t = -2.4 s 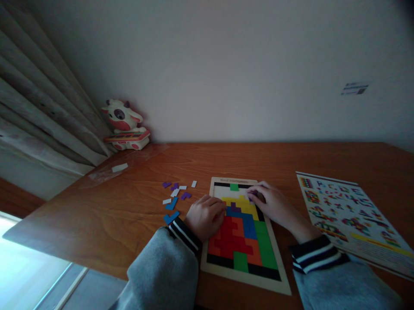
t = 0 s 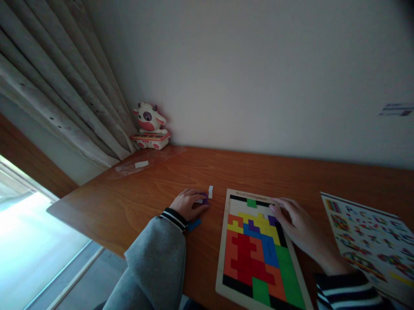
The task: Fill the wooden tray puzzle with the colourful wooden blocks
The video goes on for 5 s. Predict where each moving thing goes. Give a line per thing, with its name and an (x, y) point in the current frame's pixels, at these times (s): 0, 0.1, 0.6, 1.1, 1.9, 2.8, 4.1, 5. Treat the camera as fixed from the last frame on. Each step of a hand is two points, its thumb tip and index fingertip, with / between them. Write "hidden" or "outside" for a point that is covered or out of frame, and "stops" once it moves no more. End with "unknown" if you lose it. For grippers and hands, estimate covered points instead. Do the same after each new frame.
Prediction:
purple wooden block: (205, 201) (205, 201) (206, 197) (216, 200) (234, 203) (258, 207) (264, 206) (269, 205)
purple wooden block: (207, 191) (207, 191) (207, 191) (207, 191) (207, 191) (207, 191) (207, 191) (209, 204)
left hand: (207, 206)/(208, 199) (208, 205)/(207, 200) (207, 202)/(209, 202) (210, 202)/(215, 203) (232, 203)/(232, 202) (217, 205)/(217, 188) (209, 212)/(219, 200) (216, 209)/(218, 200)
right hand: (274, 209)/(271, 203) (274, 208)/(271, 202) (272, 209)/(269, 204) (277, 209)/(274, 207) (282, 213)/(278, 209) (264, 207)/(262, 207) (270, 207)/(268, 207) (275, 206)/(273, 205)

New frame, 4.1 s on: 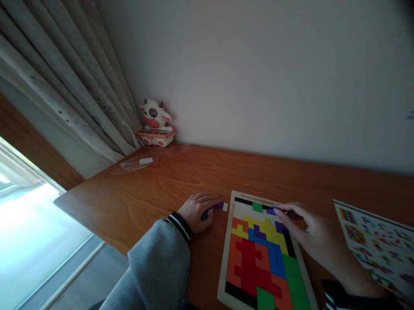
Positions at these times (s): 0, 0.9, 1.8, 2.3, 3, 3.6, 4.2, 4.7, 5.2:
purple wooden block: (272, 212) (278, 211) (284, 218) stops
blue wooden block: (203, 222) (203, 222) (203, 222) (203, 222) (203, 222) (203, 222) (203, 222) (203, 222) (210, 211)
purple wooden block: (219, 206) (214, 207) (223, 205) (228, 204) (204, 200) (210, 206) stops
left hand: (213, 214)/(223, 201) (220, 211)/(222, 202) (232, 211)/(235, 211) (230, 206)/(230, 205) (208, 204)/(208, 197) (201, 221)/(204, 213) (200, 221)/(202, 210) (199, 225)/(202, 216) (203, 214)/(211, 207)
right hand: (279, 213)/(276, 213) (284, 212)/(281, 211) (288, 215)/(286, 218) (293, 217)/(289, 220) (293, 213)/(290, 207) (291, 215)/(287, 209) stops

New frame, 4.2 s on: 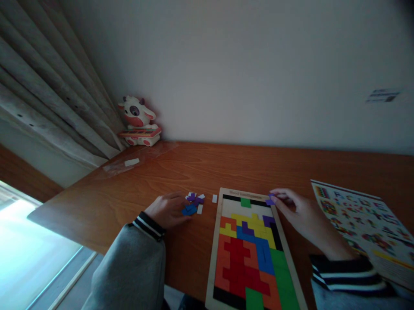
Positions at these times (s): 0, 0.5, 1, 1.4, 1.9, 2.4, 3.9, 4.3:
purple wooden block: (270, 201) (270, 201) (270, 201) (269, 200) (270, 201) (270, 201) (269, 203) (261, 202)
blue wooden block: (189, 211) (189, 211) (195, 203) (220, 197) (225, 204) (227, 211) (223, 214) (223, 214)
left hand: (190, 216)/(192, 205) (189, 220)/(192, 210) (193, 209)/(200, 200) (223, 202)/(223, 198) (227, 206)/(228, 197) (219, 216)/(229, 215) (195, 204)/(204, 200) (199, 205)/(208, 200)
right hand: (273, 198)/(270, 194) (273, 198)/(270, 194) (272, 198)/(269, 194) (272, 198)/(269, 194) (273, 198)/(269, 194) (273, 199)/(268, 196) (272, 199)/(268, 197) (262, 199)/(255, 195)

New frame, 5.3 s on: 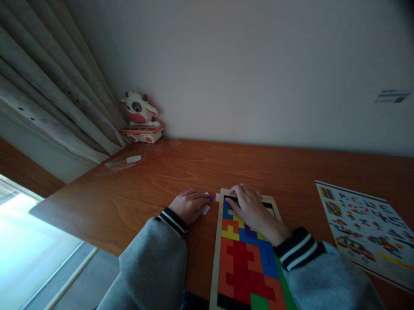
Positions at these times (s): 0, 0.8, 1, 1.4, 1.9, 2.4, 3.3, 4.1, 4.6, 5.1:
blue wooden block: (197, 202) (197, 202) (197, 202) (197, 202) (197, 202) (197, 202) (205, 205) (244, 196) (245, 200) (236, 207)
left hand: (206, 204)/(212, 202) (205, 205)/(209, 195) (202, 205)/(204, 192) (202, 204)/(203, 193) (199, 203)/(202, 195) (197, 208)/(199, 197) (201, 207)/(201, 201) (240, 198)/(233, 196) (226, 199)/(226, 197) (219, 209)/(226, 209)
right hand: (229, 199)/(231, 196) (270, 195)/(266, 195) (262, 205)/(261, 203) (245, 216)/(250, 204) (270, 196)/(270, 193) (270, 195)/(269, 192) (267, 196)/(266, 193) (250, 204)/(246, 196) (246, 205)/(241, 194) (241, 213)/(235, 212)

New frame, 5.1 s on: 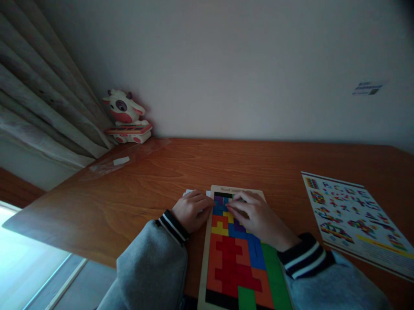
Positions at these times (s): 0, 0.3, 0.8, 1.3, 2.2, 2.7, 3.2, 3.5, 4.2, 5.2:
purple wooden block: hidden hidden (200, 199) (200, 194) (245, 192) (232, 200) (232, 205) (235, 207) (234, 203) (234, 203)
purple wooden block: (191, 199) (191, 199) (191, 199) (191, 199) (191, 199) (191, 199) (191, 199) (191, 199) (194, 201) (233, 196)
left hand: (209, 206)/(216, 206) (208, 216)/(222, 214) (199, 204)/(204, 196) (202, 199)/(202, 192) (228, 203)/(232, 194) (227, 202)/(231, 201) (234, 208)/(233, 207) (239, 216)/(235, 209) (201, 201)/(203, 194) (228, 198)/(232, 195)
right hand: (231, 209)/(225, 208) (231, 213)/(224, 208) (239, 199)/(233, 193) (265, 178)/(262, 177) (249, 191)/(245, 185) (239, 197)/(234, 194) (247, 190)/(241, 190) (247, 190)/(242, 190) (250, 189)/(245, 188) (265, 184)/(259, 182)

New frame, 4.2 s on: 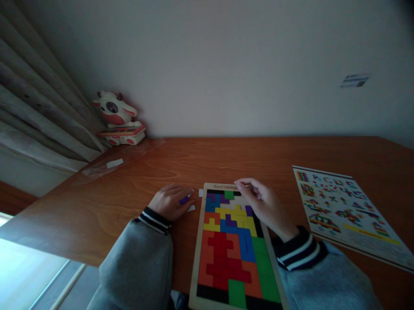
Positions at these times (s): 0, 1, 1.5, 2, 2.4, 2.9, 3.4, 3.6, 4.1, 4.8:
purple wooden block: (185, 200) (221, 193) (242, 190) (242, 195) (238, 201) (242, 191) (244, 188) stops
small white wooden block: hidden hidden hidden hidden hidden (189, 195) (188, 193) (189, 192) (223, 192) (230, 207)
left hand: (193, 200)/(195, 192) (218, 195)/(222, 192) (227, 193)/(230, 190) (218, 200)/(223, 197) (217, 200)/(222, 198) (196, 201)/(198, 191) (191, 195)/(193, 189) (193, 193)/(192, 189) (223, 195)/(226, 192) (215, 216)/(231, 206)
right hand: (239, 185)/(235, 184) (253, 180)/(248, 178) (243, 191)/(239, 185) (243, 193)/(239, 191) (239, 198)/(235, 198) (246, 188)/(242, 189) (249, 185)/(246, 185) stops

